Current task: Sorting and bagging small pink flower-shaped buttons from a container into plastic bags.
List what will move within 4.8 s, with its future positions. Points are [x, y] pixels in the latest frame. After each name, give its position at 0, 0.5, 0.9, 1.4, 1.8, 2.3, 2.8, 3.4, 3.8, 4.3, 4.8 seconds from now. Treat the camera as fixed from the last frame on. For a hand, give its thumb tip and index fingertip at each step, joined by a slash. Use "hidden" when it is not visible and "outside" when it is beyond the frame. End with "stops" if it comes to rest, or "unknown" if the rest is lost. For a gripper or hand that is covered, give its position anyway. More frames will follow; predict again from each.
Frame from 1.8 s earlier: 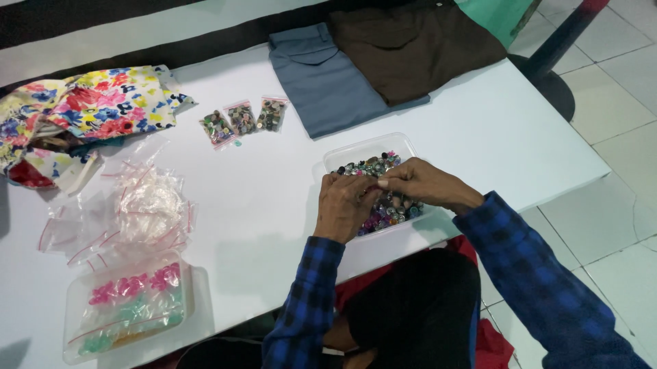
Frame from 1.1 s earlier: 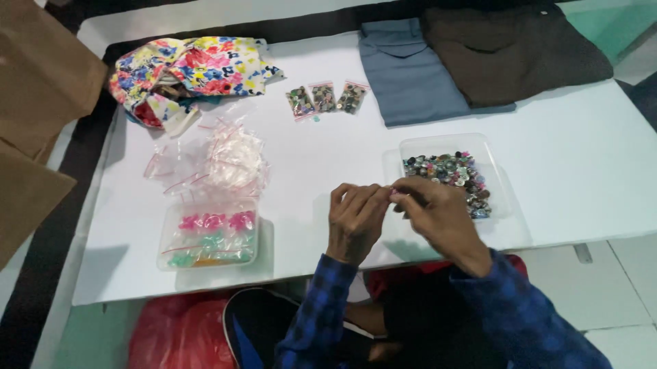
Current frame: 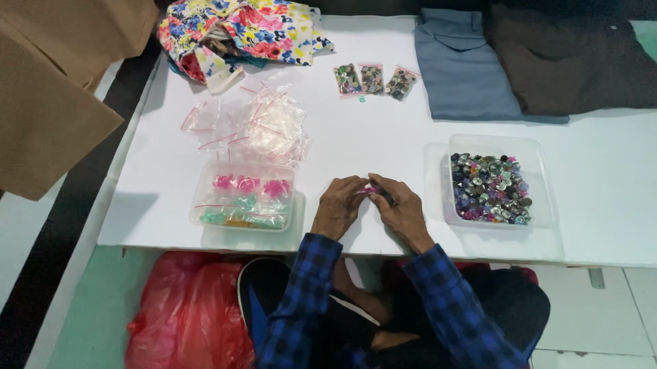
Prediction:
left hand: [365, 193]/[370, 182] [371, 193]/[371, 182] [446, 191]/[451, 183] [477, 174]/[481, 168] [479, 178]/[491, 165] [479, 172]/[490, 163] [479, 176]/[486, 169] stops
right hand: [370, 195]/[371, 174] [379, 194]/[377, 174] [508, 185]/[502, 179] [507, 196]/[498, 190] [509, 179]/[500, 176] [485, 165]/[484, 157] [521, 186]/[504, 183] [505, 192]/[509, 187] [517, 176]/[508, 172] [504, 182]/[510, 171] [511, 167]/[499, 161]

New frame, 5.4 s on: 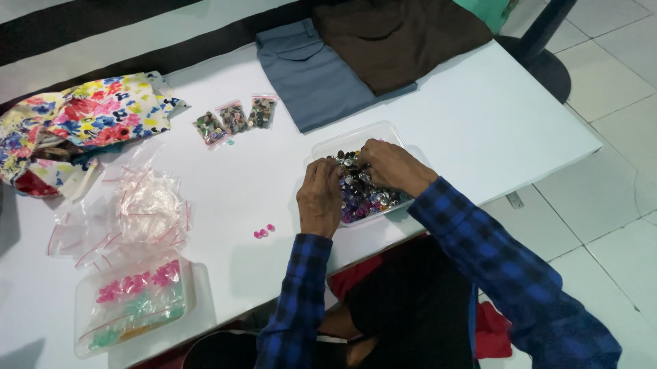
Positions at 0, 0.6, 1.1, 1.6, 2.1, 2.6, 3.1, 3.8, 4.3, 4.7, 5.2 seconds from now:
small pink buttons: hidden hidden hidden hidden hidden hidden hidden [353, 180] [316, 213] [284, 242] [260, 246]
left hand: [337, 169]/[336, 169] [337, 169]/[335, 167] [336, 169]/[334, 161] [337, 172]/[335, 162] [345, 175]/[344, 171] [344, 174]/[344, 171] [352, 179]/[350, 174] [350, 178]/[348, 169] [348, 178]/[348, 176] [283, 243]/[281, 242] [261, 251]/[249, 240]
right hand: [368, 171]/[362, 167] [353, 175]/[351, 168] [355, 162]/[349, 162] [360, 159]/[355, 160] [375, 160]/[368, 155] [374, 174]/[370, 171] [353, 175]/[348, 173] [356, 184]/[348, 172] [349, 181]/[343, 170] [286, 242]/[281, 237] [265, 250]/[258, 239]

